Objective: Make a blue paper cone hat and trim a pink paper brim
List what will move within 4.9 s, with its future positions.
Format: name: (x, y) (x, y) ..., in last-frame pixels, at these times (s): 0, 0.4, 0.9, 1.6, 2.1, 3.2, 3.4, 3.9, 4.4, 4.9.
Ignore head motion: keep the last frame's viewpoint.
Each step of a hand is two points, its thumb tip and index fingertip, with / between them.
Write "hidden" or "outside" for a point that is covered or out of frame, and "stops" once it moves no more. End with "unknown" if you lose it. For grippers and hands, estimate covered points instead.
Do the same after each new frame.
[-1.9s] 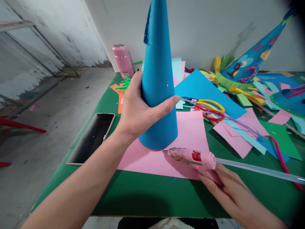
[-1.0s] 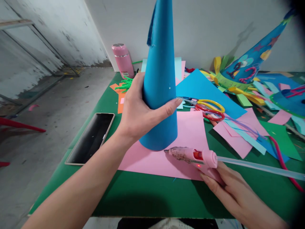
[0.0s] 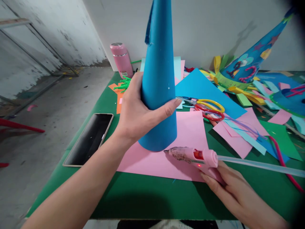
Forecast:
plain blue paper cone: (159, 80) (159, 79) (156, 80) (155, 81) (153, 80) (154, 82) (154, 82) (155, 83) stops
pink hot glue gun: (199, 158) (202, 157) (204, 154) (206, 151) (219, 141) stops
right hand: (206, 178)/(198, 164) (208, 177)/(201, 160) (209, 173)/(203, 160) (210, 168)/(204, 157) (224, 158)/(234, 168) (224, 157)/(237, 168) stops

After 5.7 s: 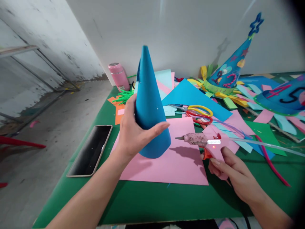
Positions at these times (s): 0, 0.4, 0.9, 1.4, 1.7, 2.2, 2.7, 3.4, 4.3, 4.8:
plain blue paper cone: (150, 107) (150, 118) (163, 130) (158, 123) (155, 121) (156, 127) (160, 117) (162, 110) (172, 96) (172, 95)
pink hot glue gun: (209, 142) (217, 135) (232, 136) (231, 142) (227, 143) (224, 141) (222, 140) (200, 165) (189, 174) (188, 178)
large pink paper sheet: (161, 158) (159, 154) (170, 167) (161, 167) (159, 166) (161, 171) (159, 165) stops
left hand: (163, 124)/(142, 99) (131, 158)/(127, 143) (136, 157)/(142, 141) (133, 136)/(140, 129) (128, 146)/(130, 134) (132, 158)/(139, 142) (134, 146)/(144, 135) (159, 149)/(147, 94) (169, 127)/(162, 113) (169, 128)/(160, 114)
right hand: (211, 156)/(220, 166) (216, 148)/(218, 149) (227, 149)/(230, 147) (230, 158)/(234, 159) (226, 161)/(226, 158) (222, 158)/(218, 150) (220, 157)/(219, 155) (202, 188)/(197, 174) (190, 198)/(187, 175) unknown

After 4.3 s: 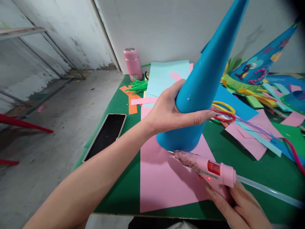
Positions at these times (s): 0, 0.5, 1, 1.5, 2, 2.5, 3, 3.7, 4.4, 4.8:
pink hot glue gun: (210, 170) (210, 174) (210, 179) (210, 186) (207, 188) (204, 188) (202, 187) (199, 185) (199, 185) (202, 185)
left hand: (214, 116)/(201, 100) (214, 116)/(200, 101) (215, 112)/(204, 100) (217, 112)/(202, 100) (216, 111)/(204, 100) (219, 110)/(204, 100) (217, 111)/(204, 101) (220, 111)/(205, 101) stops

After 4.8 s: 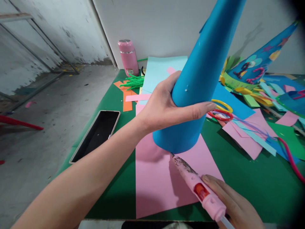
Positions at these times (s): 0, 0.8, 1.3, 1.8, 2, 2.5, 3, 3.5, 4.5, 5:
pink hot glue gun: (198, 187) (199, 187) (202, 188) (204, 189) (206, 189) (208, 188) (210, 186) (212, 185) (214, 181) (219, 178)
left hand: (222, 109)/(205, 97) (220, 109)/(203, 99) (225, 110)/(205, 98) (228, 111)/(208, 95) (224, 110)/(208, 94) (223, 111)/(207, 92) (225, 115)/(205, 89) (217, 109)/(209, 88) (212, 110)/(200, 98) (211, 111)/(203, 98)
right hand: (221, 199)/(203, 175) (219, 199)/(202, 182) (216, 204)/(204, 180) (220, 203)/(207, 182) (221, 201)/(207, 182) (225, 201)/(210, 182) (226, 203)/(213, 180) (228, 203)/(215, 179) (227, 201)/(214, 176) (233, 194)/(219, 174)

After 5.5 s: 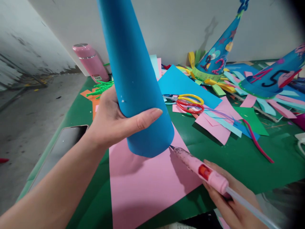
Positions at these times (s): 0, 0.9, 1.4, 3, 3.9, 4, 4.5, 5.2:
plain blue paper cone: (134, 84) (138, 84) (138, 86) (117, 99) (109, 107) (111, 110) (111, 110) (150, 115)
pink hot glue gun: (201, 170) (222, 160) (223, 161) (231, 161) hidden hidden (218, 125) (221, 119)
large pink paper sheet: (147, 161) (147, 161) (147, 161) (133, 171) (120, 190) (120, 190) (132, 168) (148, 163)
left hand: (162, 116)/(152, 105) (163, 117)/(153, 103) (164, 120)/(155, 102) (138, 131)/(132, 111) (135, 119)/(108, 89) (106, 118)/(94, 84) (119, 179)/(109, 155) (126, 156)/(133, 138)
right hand: (214, 186)/(203, 167) (217, 180)/(214, 168) (216, 179)/(215, 167) (218, 179)/(217, 173) unknown

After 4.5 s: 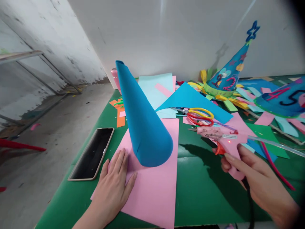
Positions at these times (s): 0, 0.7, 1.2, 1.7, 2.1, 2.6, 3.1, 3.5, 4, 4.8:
plain blue paper cone: (142, 121) (163, 124) (158, 119) (157, 118) (157, 118) (159, 115) (160, 114) (159, 113) (160, 112) (157, 112)
pink hot glue gun: (225, 139) (229, 133) (228, 128) (221, 130) (222, 134) stops
large pink paper sheet: (144, 169) (158, 166) (156, 161) (159, 153) (159, 151) stops
left hand: (133, 175)/(129, 153) (140, 157)/(147, 142) (134, 143)/(134, 134) (154, 176)/(146, 149) (153, 175)/(146, 148) (153, 178)/(145, 148) (152, 180)/(146, 149) (153, 181)/(146, 148) (150, 183)/(145, 150) (139, 180)/(142, 147)
right hand: (224, 154)/(222, 154) (228, 147)/(232, 150) (228, 139)/(227, 140) (222, 137)/(225, 136) (197, 154)/(205, 126) (170, 166)/(182, 122) (174, 162)/(179, 122) (153, 162)/(181, 114) (157, 156)/(176, 111) (168, 159)/(177, 119)

